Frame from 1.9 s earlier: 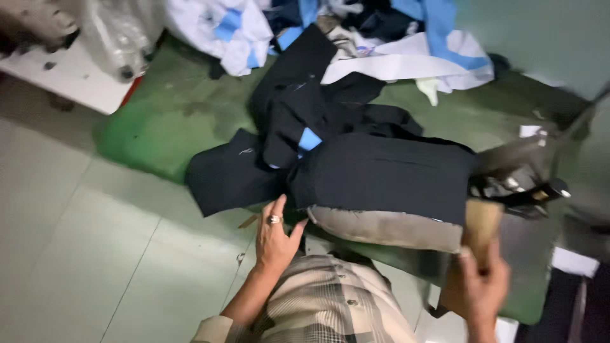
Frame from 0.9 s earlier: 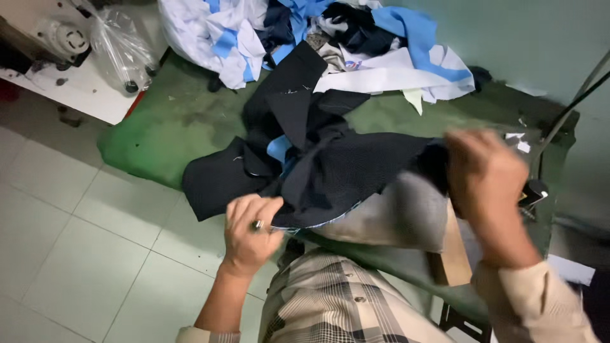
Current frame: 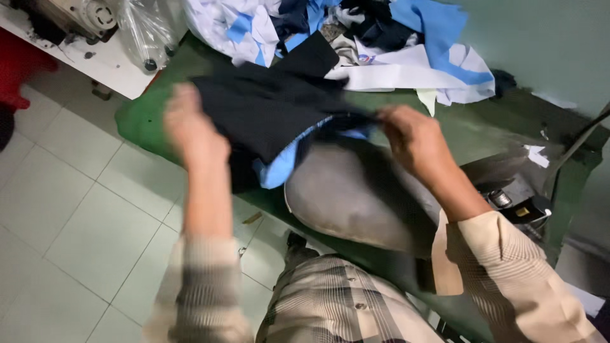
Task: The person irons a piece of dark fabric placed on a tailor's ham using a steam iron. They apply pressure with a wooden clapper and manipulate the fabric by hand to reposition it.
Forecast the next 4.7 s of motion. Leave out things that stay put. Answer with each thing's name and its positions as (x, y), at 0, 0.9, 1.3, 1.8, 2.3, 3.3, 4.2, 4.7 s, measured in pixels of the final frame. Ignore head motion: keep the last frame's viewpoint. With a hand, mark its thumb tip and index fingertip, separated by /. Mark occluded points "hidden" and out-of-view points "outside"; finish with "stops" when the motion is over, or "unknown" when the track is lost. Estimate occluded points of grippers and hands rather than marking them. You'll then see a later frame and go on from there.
dark fabric trousers: (272, 105) (318, 187) (314, 174) (331, 170) (336, 162) (362, 147) (333, 141) (347, 162)
grey padded tailor's ham: (360, 195) (360, 195) (366, 192) (376, 196) (381, 200) (388, 200) stops
left hand: (238, 101)/(231, 94) (329, 275)/(334, 263) (297, 145)/(288, 143) (367, 113)/(372, 87) (325, 163)/(307, 180) (381, 186)/(380, 180) (328, 173)/(339, 163) (346, 220)/(360, 209)
right hand: (383, 125)/(378, 125) (402, 252)/(404, 243) (403, 142)/(411, 143) (427, 165)/(435, 188) (434, 201)/(424, 211) (495, 151)/(486, 137) (432, 180)/(431, 173) (471, 222)/(471, 217)

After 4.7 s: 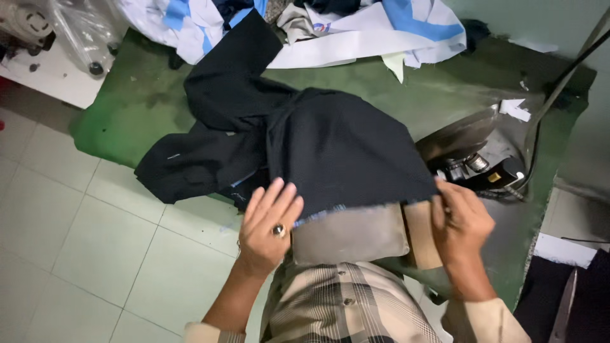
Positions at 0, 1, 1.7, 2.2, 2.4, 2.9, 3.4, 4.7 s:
dark fabric trousers: (295, 148) (298, 132) (296, 119) (286, 139) stops
steam iron with black handle: (469, 157) (469, 157) (469, 157) (469, 157) (469, 157) (469, 157) (469, 157) (431, 95)
left hand: (293, 213)/(306, 200) (360, 83)/(351, 89) (313, 151)/(296, 124) (317, 162)/(316, 136) (350, 153)/(351, 129) (423, 120)/(386, 123) (394, 140)/(385, 146) (401, 236)/(390, 177)
right hand: (436, 193)/(434, 187) (409, 126)/(413, 123) (327, 163)/(350, 127) (316, 209)/(336, 168) (315, 243)/(335, 195) (332, 249)/(340, 201) (381, 257)/(371, 233) (389, 73)/(421, 67)

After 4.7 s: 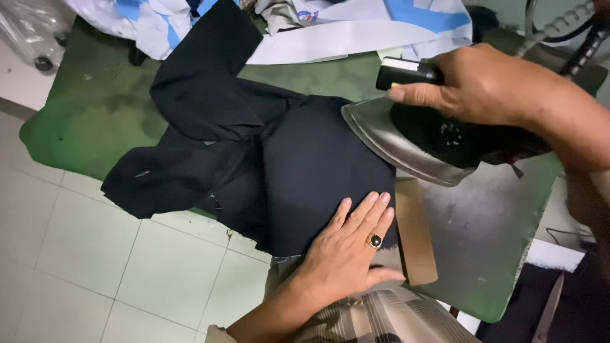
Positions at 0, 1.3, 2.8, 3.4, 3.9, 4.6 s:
steam iron with black handle: (443, 124) (419, 218) (437, 187) (430, 214) (449, 153) (386, 192)
left hand: (401, 278)/(391, 210) outside (321, 266)/(287, 224) (336, 281)/(310, 229) (376, 286)/(357, 233) (381, 316)/(363, 279)
right hand: (395, 96)/(432, 86) (400, 249)/(413, 209) (417, 202)/(457, 166) (414, 245)/(444, 203) (430, 142)/(486, 131) (353, 198)/(395, 167)

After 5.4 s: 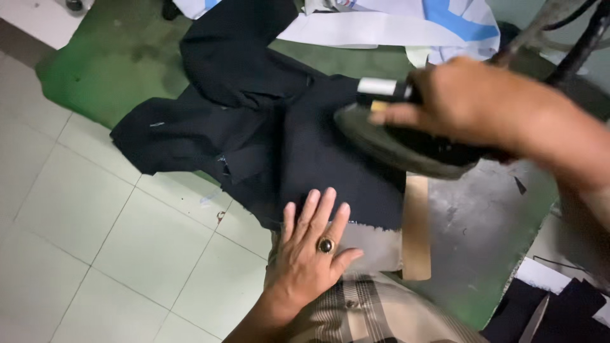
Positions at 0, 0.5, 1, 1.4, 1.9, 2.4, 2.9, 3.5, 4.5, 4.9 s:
wooden clapper block: (416, 226) (416, 226) (416, 226) (416, 226) (416, 226) (416, 226) (417, 187) (400, 107) (284, 206) (422, 222)
steam iron with black handle: (415, 129) (462, 81) (491, 169) (500, 249) (547, 168) (507, 160) stops
left hand: (363, 252)/(346, 207) (362, 246)/(339, 195) (355, 252)/(336, 201) (356, 263)/(339, 206) (367, 263)/(347, 205) (364, 264)/(343, 208) (315, 188)/(315, 134) (364, 181)/(348, 132) (248, 193)/(260, 202) (255, 204)/(284, 206)
right hand: (378, 118)/(434, 119) (437, 61)/(501, 102) (457, 167)/(487, 175) (455, 278)/(468, 242) (513, 164)/(533, 168) (428, 224)/(453, 206) (389, 165)/(442, 128) (390, 80)/(418, 48) (261, 203)/(266, 153) (419, 192)/(442, 163)

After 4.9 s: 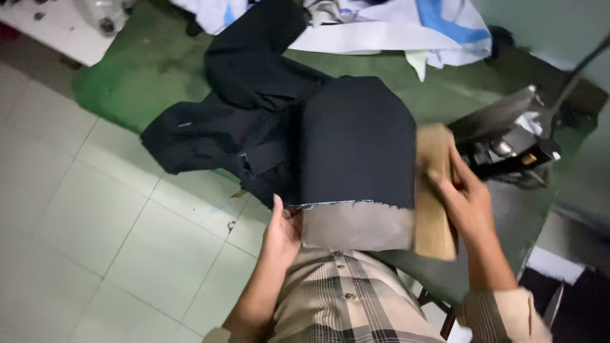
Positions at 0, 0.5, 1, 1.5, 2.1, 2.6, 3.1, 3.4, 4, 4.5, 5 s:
dark fabric trousers: (305, 124) (296, 124) (298, 98) (326, 105) (332, 89) (328, 121) (329, 128) (327, 129) (325, 128) (326, 128) (332, 130)
wooden clapper block: (435, 192) (442, 213) stops
left hand: (276, 194)/(302, 197) (289, 172)/(287, 178) (410, 104)/(379, 128) (273, 144)/(264, 128) (299, 105)/(307, 107) (361, 205)/(358, 204) (348, 110)/(357, 101) (347, 116)/(359, 104) (350, 118)/(361, 105) (350, 125)/(357, 111) (360, 209)/(355, 216)
right hand: (429, 172)/(449, 147) (401, 187)/(417, 160) (487, 130)/(485, 100) (452, 157)/(438, 141) (418, 62)/(424, 58) (376, 233)/(393, 213) (363, 143)/(362, 125) (356, 120)/(355, 115) (368, 183)/(370, 180) (372, 194)/(372, 195) (377, 196)/(376, 190)

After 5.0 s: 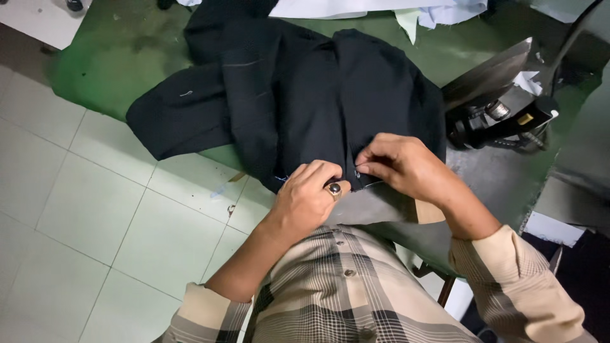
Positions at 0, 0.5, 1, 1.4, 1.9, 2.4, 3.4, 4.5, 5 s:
left hand: (343, 185)/(338, 193) (351, 187)/(347, 178) (351, 179)/(342, 184) (345, 177)/(339, 183) (347, 178)/(342, 181) (367, 243)/(369, 203) (307, 152)/(309, 143) (344, 158)/(348, 102) (346, 175)/(330, 89)
right hand: (361, 170)/(360, 165) (370, 186)/(367, 180) (361, 188)/(358, 180) (363, 189)/(362, 191) (359, 183)/(356, 180) (368, 190)/(360, 161) (345, 193)/(351, 186) (353, 141)/(356, 140) (340, 132)/(345, 133)

